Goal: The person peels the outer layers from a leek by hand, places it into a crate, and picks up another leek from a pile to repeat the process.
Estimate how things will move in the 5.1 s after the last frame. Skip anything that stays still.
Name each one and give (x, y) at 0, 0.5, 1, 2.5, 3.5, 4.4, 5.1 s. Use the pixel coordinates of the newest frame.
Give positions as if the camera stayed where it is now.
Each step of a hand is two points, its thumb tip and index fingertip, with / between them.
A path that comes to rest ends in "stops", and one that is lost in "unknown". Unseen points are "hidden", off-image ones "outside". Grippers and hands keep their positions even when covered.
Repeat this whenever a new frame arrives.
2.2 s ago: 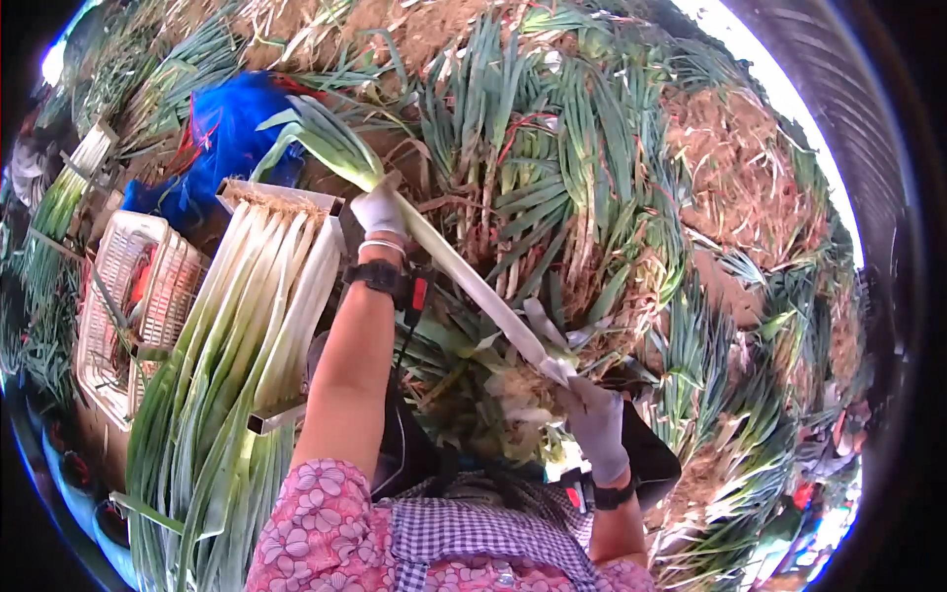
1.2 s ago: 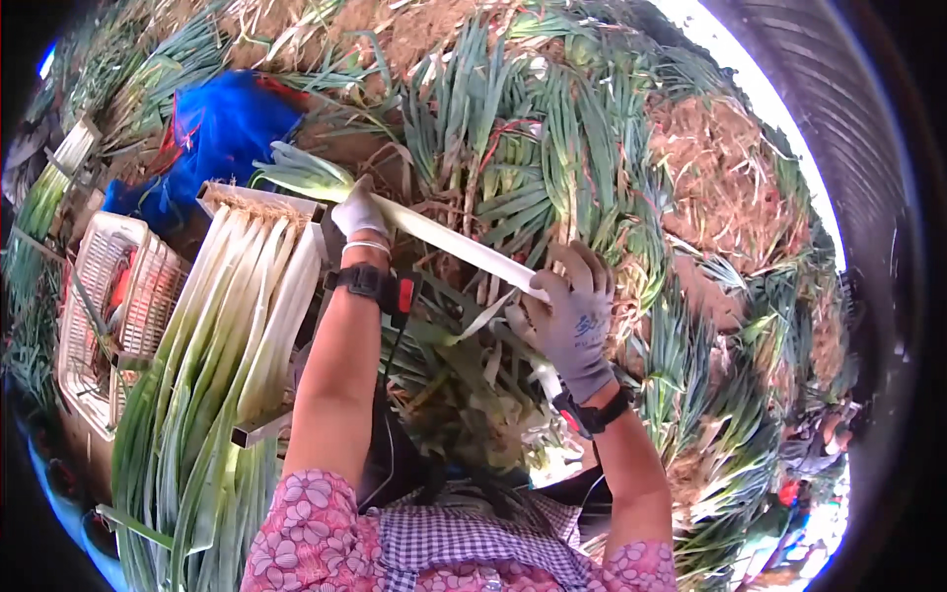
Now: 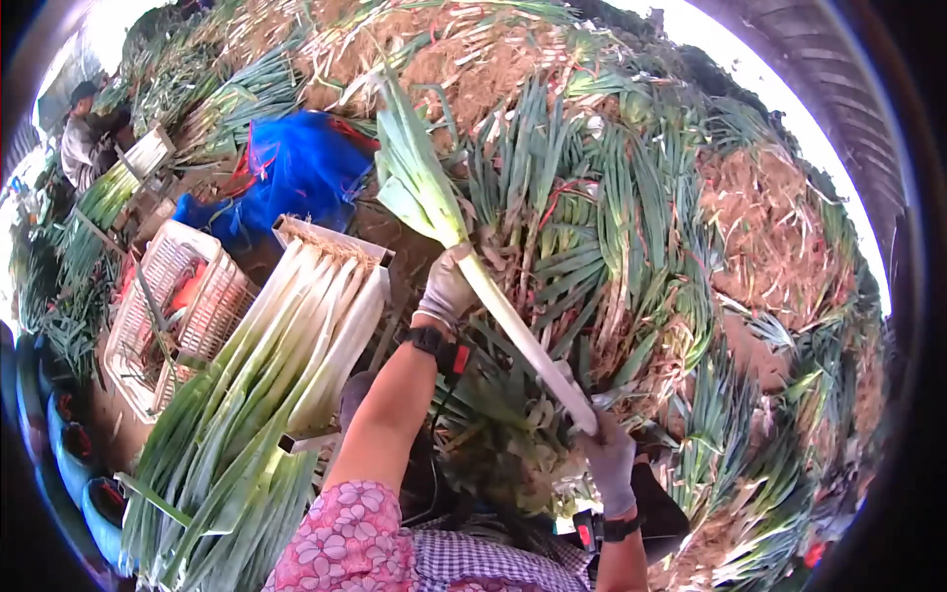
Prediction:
leek with thick white stalk: (481, 281) (491, 299) (468, 285) (477, 261) (562, 332) (673, 510) hidden
left hand: (462, 238)/(479, 236) (470, 240)/(478, 249) (457, 227)/(484, 218) (459, 227)/(484, 230) (548, 238)/(548, 249) (560, 371)/(558, 365) (470, 312)/(472, 313)
right hand: (582, 437)/(593, 410) (603, 441)/(605, 415) (536, 477)/(550, 431) (559, 432)/(572, 393) (672, 482)/(656, 462) (656, 521)/(654, 518) (660, 382)/(652, 377)

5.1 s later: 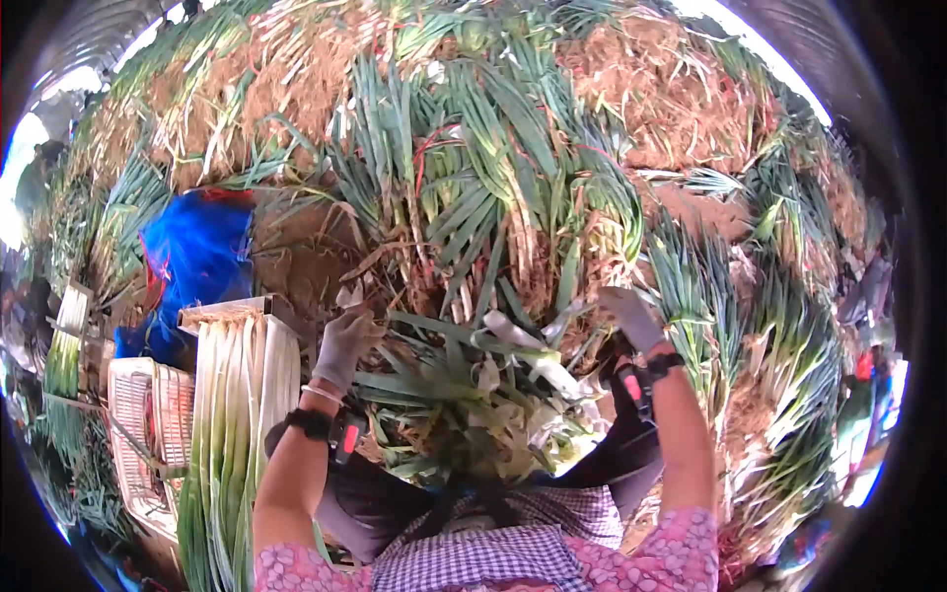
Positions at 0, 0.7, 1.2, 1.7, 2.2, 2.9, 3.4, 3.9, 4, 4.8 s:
leek with broad drooping leaves: (516, 229) (516, 229) (515, 220) (458, 246) (405, 301) (417, 277) (424, 287) (417, 283) (415, 288) (393, 285)
left hand: (367, 315)/(373, 313) (419, 350)/(424, 335) (429, 345)/(435, 332) (420, 299)/(428, 302) (369, 284)/(378, 272) (380, 264)/(399, 255) (402, 281)/(414, 273) (409, 289)/(413, 274) (405, 291)/(409, 277) (372, 279)/(368, 272)
right hand: (603, 295)/(595, 292) (494, 284)/(519, 276) (503, 274)/(518, 273) (516, 336)/(494, 338) (448, 347)/(456, 341) (439, 368)/(433, 337) (418, 320)/(410, 303) (407, 318)/(404, 300) (403, 312)/(401, 298) (455, 365)/(455, 357)

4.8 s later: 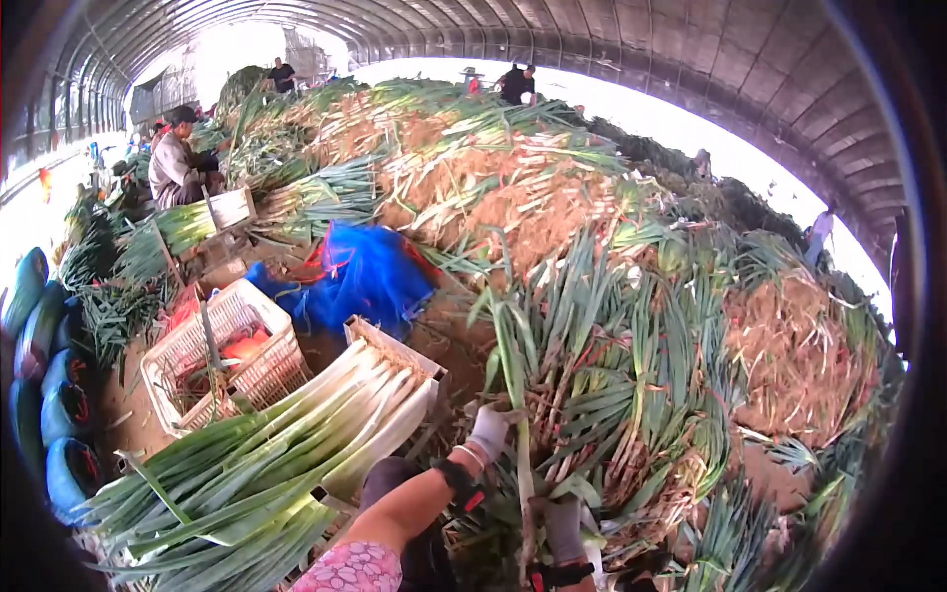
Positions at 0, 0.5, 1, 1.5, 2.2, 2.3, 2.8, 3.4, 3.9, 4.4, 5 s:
leek with broad drooping leaves: (521, 422) (522, 412) (530, 414) (534, 413) (539, 428) (543, 433) (528, 424) (533, 410) (511, 403) (500, 410) (512, 413)
left hand: (527, 408)/(523, 402) (533, 414)/(530, 403) (539, 416)/(534, 400) (542, 410)/(541, 397) (541, 429)/(548, 419) (544, 434)/(549, 427) (534, 403)/(538, 391) (543, 405)/(549, 407) (517, 386)/(520, 391) (501, 385)/(500, 391) (498, 379)/(500, 383)
right hand: (537, 503)/(541, 497) (551, 499)/(566, 485) (553, 497)/(559, 485) (537, 464)/(547, 450) (543, 456)/(552, 444) (532, 471)/(541, 457) (544, 547)/(544, 544) (521, 510)/(523, 500) (546, 551)/(547, 548) outside (575, 585)/(595, 562)

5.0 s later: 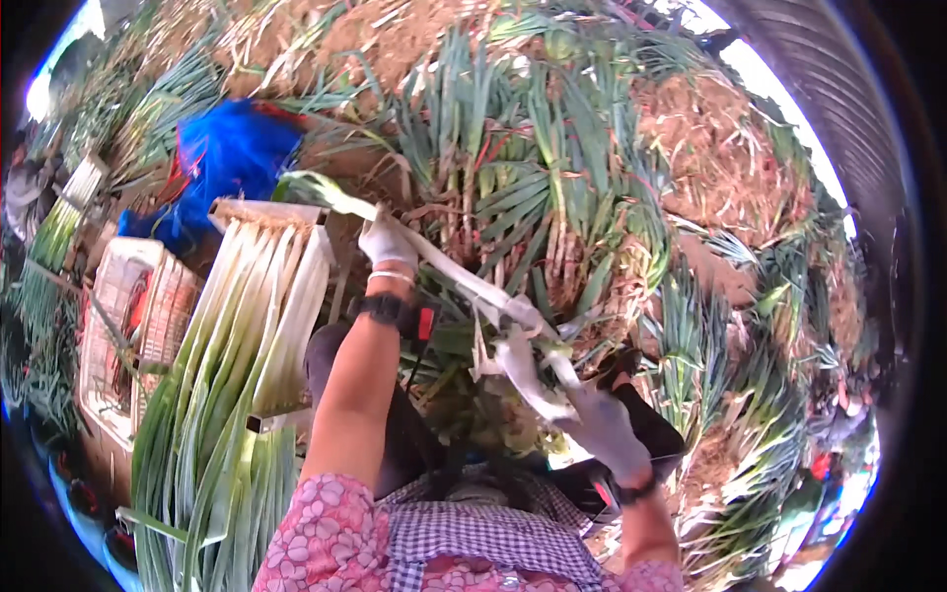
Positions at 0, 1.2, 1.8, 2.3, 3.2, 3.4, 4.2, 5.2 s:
leek with broad drooping leaves: (407, 237) (425, 285) (411, 247) (408, 264) (440, 287) (353, 250) (631, 337) (177, 405)
left hand: (380, 204)/(384, 208) (380, 224)/(389, 227) (382, 216)/(394, 224) (369, 227)/(378, 229) (387, 221)/(394, 219) (379, 245)/(367, 221) (592, 333)/(584, 296) (198, 404)/(186, 394)
right hand: (556, 418)/(567, 385) (470, 357)/(462, 333) (504, 350)/(508, 328) (465, 355)/(453, 349) (504, 348)/(490, 366) (587, 393)/(566, 376) (742, 305)/(727, 265) (462, 320)/(454, 318)

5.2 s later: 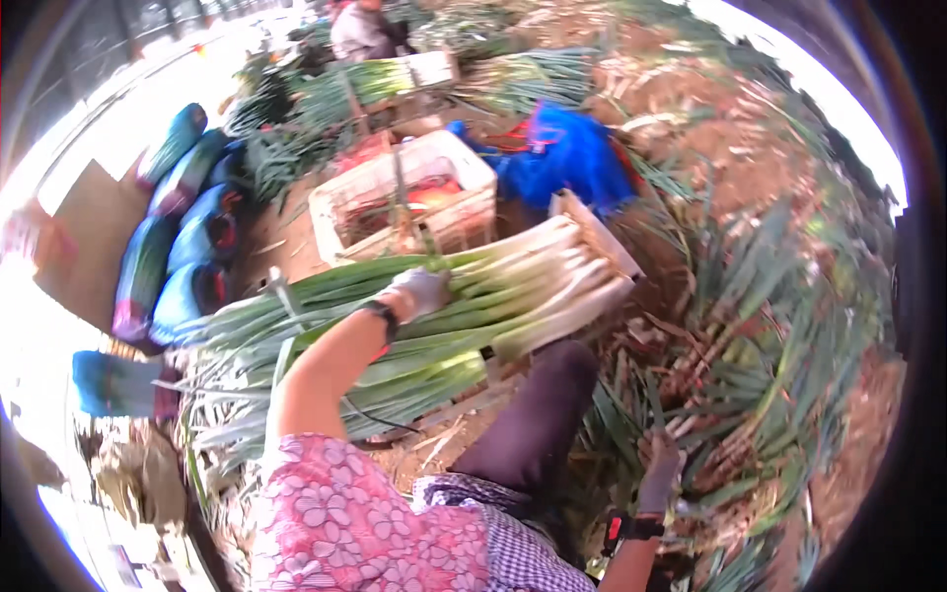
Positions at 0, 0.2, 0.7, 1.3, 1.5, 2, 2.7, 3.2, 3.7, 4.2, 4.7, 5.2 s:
leek with slender stalk: hidden hidden hidden (769, 416) (769, 416) (769, 416) (759, 385) (728, 370) (721, 360) (708, 358) (722, 370) (716, 369)
left hand: (445, 296)/(439, 281) (570, 316)/(564, 297) (479, 247)/(482, 240) (252, 294)/(249, 284) (260, 265)/(256, 252) (665, 391)/(681, 375) (682, 416)/(694, 401) (697, 375)/(698, 384) (711, 371)/(718, 368) (709, 360)/(709, 361) (723, 364)/(730, 365) (723, 367)/(727, 369)
right hand: (658, 431)/(652, 426) (649, 436)/(645, 431) (646, 473)/(644, 465) (608, 451)/(606, 448) (619, 459)/(614, 457) (691, 468)/(693, 467) (664, 443)/(657, 442) (634, 513)/(628, 508) (692, 387)/(698, 382) (677, 429)/(680, 425) (702, 397)/(702, 390) (698, 408)/(702, 409)

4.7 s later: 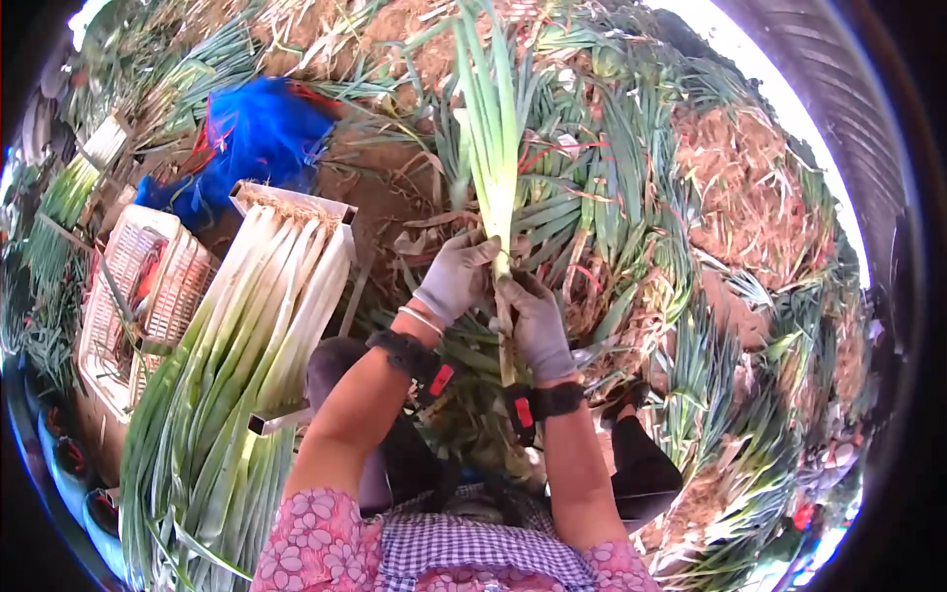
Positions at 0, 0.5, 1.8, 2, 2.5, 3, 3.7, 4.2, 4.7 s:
leek with slender stalk: (500, 255) (491, 259) (471, 258) (451, 252) (465, 241) (457, 231) (435, 234) (444, 229) (456, 227)
left hand: (500, 241)/(512, 233) (504, 243)/(512, 239) (471, 232)/(486, 226) (458, 234)/(467, 221) (473, 230)/(476, 210) (475, 219)/(471, 208) (441, 198)/(436, 194) (443, 208)/(453, 190) (455, 217)/(469, 210)
right hand: (502, 286)/(499, 276) (506, 300)/(513, 295) (493, 316)/(500, 302) (546, 340)/(551, 336) (495, 285)/(512, 270) (494, 286)/(502, 275) (565, 319)/(561, 321) (526, 343)/(533, 331) (525, 299)/(544, 274)

